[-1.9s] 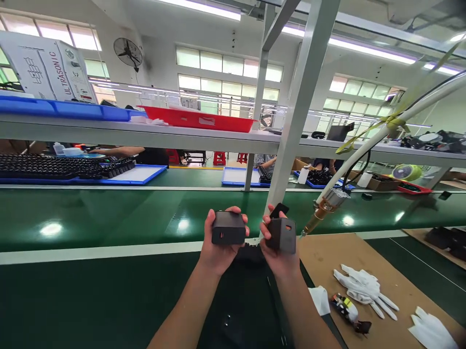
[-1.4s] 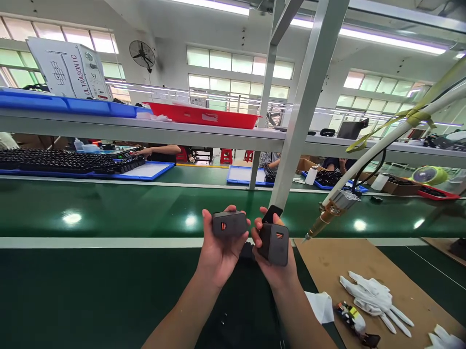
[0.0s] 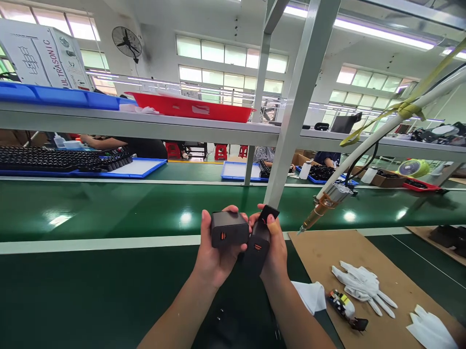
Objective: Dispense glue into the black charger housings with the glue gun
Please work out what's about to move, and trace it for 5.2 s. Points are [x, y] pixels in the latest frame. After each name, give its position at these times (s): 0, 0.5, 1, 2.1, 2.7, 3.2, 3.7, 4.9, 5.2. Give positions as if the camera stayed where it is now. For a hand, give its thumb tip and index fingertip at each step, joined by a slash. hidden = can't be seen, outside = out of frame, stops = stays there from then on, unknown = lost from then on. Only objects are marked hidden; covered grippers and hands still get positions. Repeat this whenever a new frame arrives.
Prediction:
black charger housing: [229, 230] [206, 214] [202, 259] [159, 258] stops
black charger housing: [256, 249] [238, 248] hidden [225, 271] stops
black charger housing: [224, 325] [224, 325] [224, 325] [224, 325] [233, 310] [233, 310] [231, 315] [203, 264] [193, 271]
orange and silver glue gun: [324, 205] [324, 205] [324, 205] [324, 205] [318, 210] [317, 212] [318, 213] [308, 221] [305, 224]
left hand: [209, 209]/[236, 210] [215, 213]/[210, 196] [209, 271]/[207, 245] [244, 343]/[233, 292] [238, 333]/[246, 293] [239, 296]/[246, 297] [238, 314]/[248, 308] [202, 267]/[193, 243] [186, 278]/[199, 248]
right hand: [270, 215]/[260, 208] [239, 224]/[236, 213] [216, 259]/[218, 248] [343, 218]/[344, 212] [326, 214]/[324, 209] [325, 216]/[321, 211] [304, 217]/[305, 211] [297, 224]/[302, 224] [290, 229]/[294, 227]

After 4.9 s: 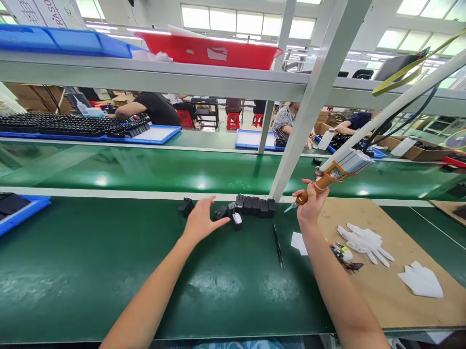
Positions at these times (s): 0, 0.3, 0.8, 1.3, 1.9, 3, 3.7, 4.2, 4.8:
black charger housing: [222, 213] [214, 218] [217, 226] [241, 233] [242, 234] [238, 241] [238, 232] [239, 234] [235, 226]
orange and silver glue gun: [325, 181] [322, 183] [292, 180] [298, 183] [300, 185] stops
left hand: [221, 215]/[213, 197] [209, 221]/[218, 202] [221, 238]/[229, 212] [240, 246]/[247, 223] [248, 238]/[251, 227] [237, 250]/[245, 232] [238, 225]/[241, 221] [241, 242]/[241, 229] [239, 231]/[238, 219]
right hand: [312, 184]/[316, 186] [305, 187]/[308, 187] [272, 186]/[273, 186] [277, 186]/[280, 187] [279, 189]/[281, 190] [279, 192]/[277, 187] [277, 193]/[276, 187] [277, 194]/[277, 188] [281, 194]/[276, 193]

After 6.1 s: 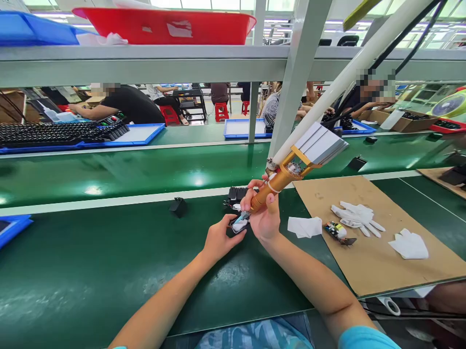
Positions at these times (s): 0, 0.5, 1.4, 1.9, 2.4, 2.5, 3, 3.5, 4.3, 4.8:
black charger housing: [236, 207] [236, 207] [236, 207] [236, 207] [236, 207] [236, 207] [236, 207] [236, 207] [235, 211] [231, 226]
black charger housing: [237, 226] [232, 225] [236, 221] [232, 221] [229, 221] [220, 219] [202, 205] [195, 205] [185, 207] [185, 207]
orange and silver glue gun: [281, 179] [284, 172] stops
left hand: [242, 230]/[237, 218] [235, 232]/[233, 220] [237, 224]/[242, 213] [242, 228]/[242, 218] [227, 211]/[230, 207] [217, 204]/[225, 204] [210, 203]/[206, 197] [193, 200]/[188, 194] [238, 217]/[226, 194] [237, 235]/[233, 209]
right hand: [268, 194]/[263, 181] [290, 184]/[267, 180] [285, 181]/[268, 179] [284, 180]/[269, 177] [285, 181]/[271, 176] [279, 181]/[270, 175] [271, 180]/[272, 170] stops

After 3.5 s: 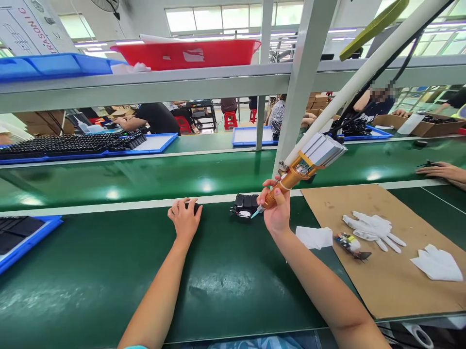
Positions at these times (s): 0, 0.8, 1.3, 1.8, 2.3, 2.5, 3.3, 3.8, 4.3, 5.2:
black charger housing: [244, 214] [242, 218] [237, 233] [236, 232] [233, 231] [234, 231] [242, 237] [237, 234] [234, 225] [235, 233]
orange and silver glue gun: [291, 179] [290, 179] [289, 179] [289, 180] [287, 185] [288, 184] [284, 191] [285, 189] [286, 184] [285, 183]
left hand: [201, 205]/[197, 200] [245, 225]/[233, 201] [243, 242]/[239, 216] [241, 238]/[238, 227] [238, 235]/[232, 224] [238, 236]/[232, 225] [247, 244]/[240, 230] [242, 239]/[236, 227] [241, 230]/[239, 218] [241, 232]/[242, 226]
right hand: [276, 189]/[276, 179] [276, 188]/[276, 183] [276, 188]/[276, 180] [273, 192]/[273, 183] [270, 196]/[267, 191] [270, 196]/[267, 193] [268, 207]/[262, 196] [284, 203]/[266, 191] [293, 188]/[270, 185] [288, 187]/[270, 183]

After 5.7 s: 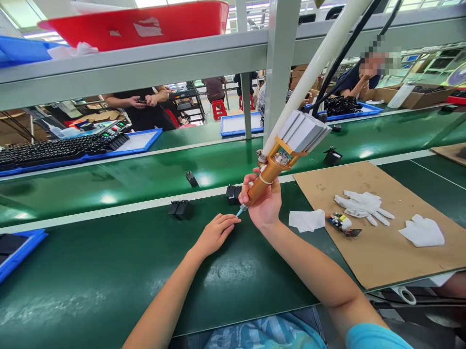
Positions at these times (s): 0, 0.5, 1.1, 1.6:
black charger housing: [228, 227] [228, 229] [210, 228] [207, 231]
left hand: [232, 226]/[241, 221] [231, 224]/[232, 214] [202, 216]/[213, 208] [198, 224]/[208, 213]

